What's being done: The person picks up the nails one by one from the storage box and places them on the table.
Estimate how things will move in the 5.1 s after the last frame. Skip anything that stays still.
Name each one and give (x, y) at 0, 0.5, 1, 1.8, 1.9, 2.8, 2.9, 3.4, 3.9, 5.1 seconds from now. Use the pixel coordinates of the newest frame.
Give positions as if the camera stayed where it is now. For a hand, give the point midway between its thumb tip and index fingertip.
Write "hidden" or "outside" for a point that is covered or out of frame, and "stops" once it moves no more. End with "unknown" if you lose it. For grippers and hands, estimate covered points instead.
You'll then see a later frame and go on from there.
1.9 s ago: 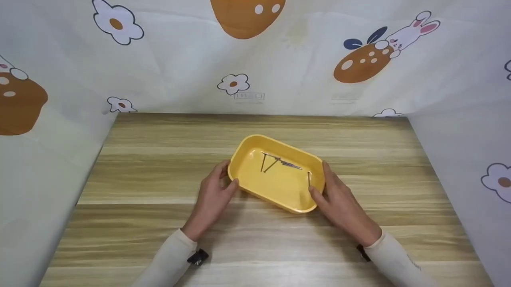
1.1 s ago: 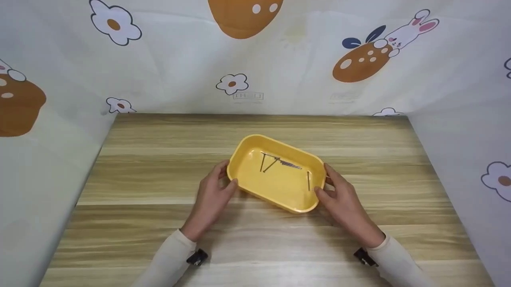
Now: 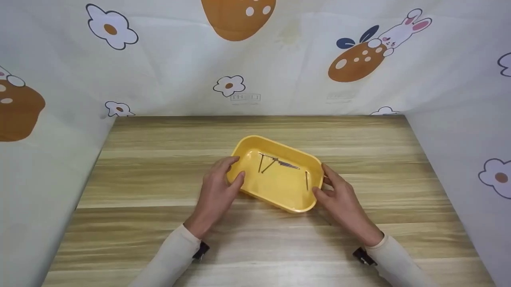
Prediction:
left hand: (239, 168) (250, 167) (256, 167) (262, 168) stops

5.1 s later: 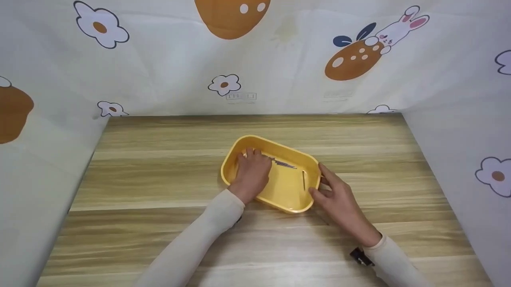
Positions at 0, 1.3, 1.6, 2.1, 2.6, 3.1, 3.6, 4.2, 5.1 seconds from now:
thin metal nail: hidden (268, 165) (266, 167) (266, 170) (266, 175) (265, 178) (262, 182) (261, 185) (260, 196)
left hand: (260, 169) (255, 172) (254, 175) (252, 176) (251, 178) (250, 182) (247, 186) (245, 191) (245, 202)

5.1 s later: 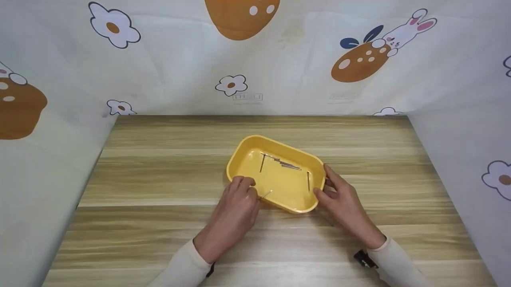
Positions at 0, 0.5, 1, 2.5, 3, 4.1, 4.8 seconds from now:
thin metal nail: (265, 195) (260, 198) (259, 203) (260, 207) (262, 211) (262, 214) (261, 215)
left hand: (250, 201) (248, 200) (245, 209) (249, 209) (249, 210) (249, 209) (249, 220)

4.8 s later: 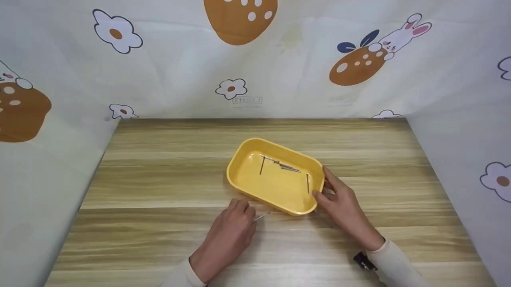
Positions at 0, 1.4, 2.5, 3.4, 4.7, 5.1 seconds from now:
left hand: (248, 222) (258, 183) (259, 175) stops

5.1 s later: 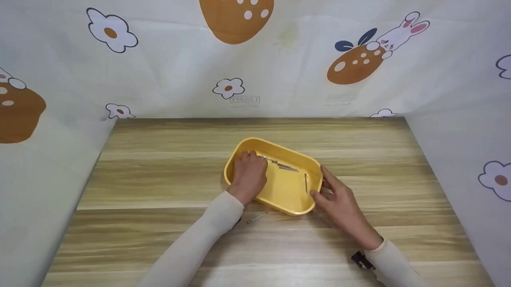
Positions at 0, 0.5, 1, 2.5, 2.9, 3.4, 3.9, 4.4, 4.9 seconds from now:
thin metal nail: hidden hidden hidden (271, 167) (270, 170) (268, 175) (266, 177) (262, 182) (259, 187)
left hand: (257, 172) (257, 170) (258, 171) (258, 175) (255, 179) (254, 181) (251, 184) (247, 189) (243, 194)

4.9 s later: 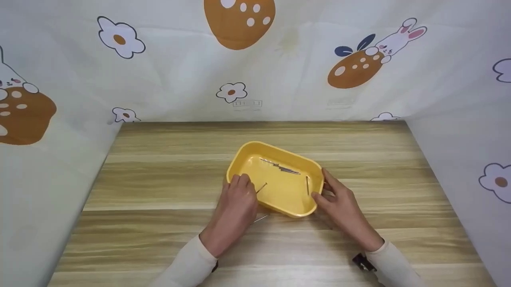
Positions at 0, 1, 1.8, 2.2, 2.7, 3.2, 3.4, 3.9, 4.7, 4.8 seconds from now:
thin metal nail: (261, 188) (254, 195) (248, 203) (247, 207) (246, 207) stops
left hand: (245, 195) (240, 203) (235, 211) (235, 212) (233, 213) (231, 211) stops

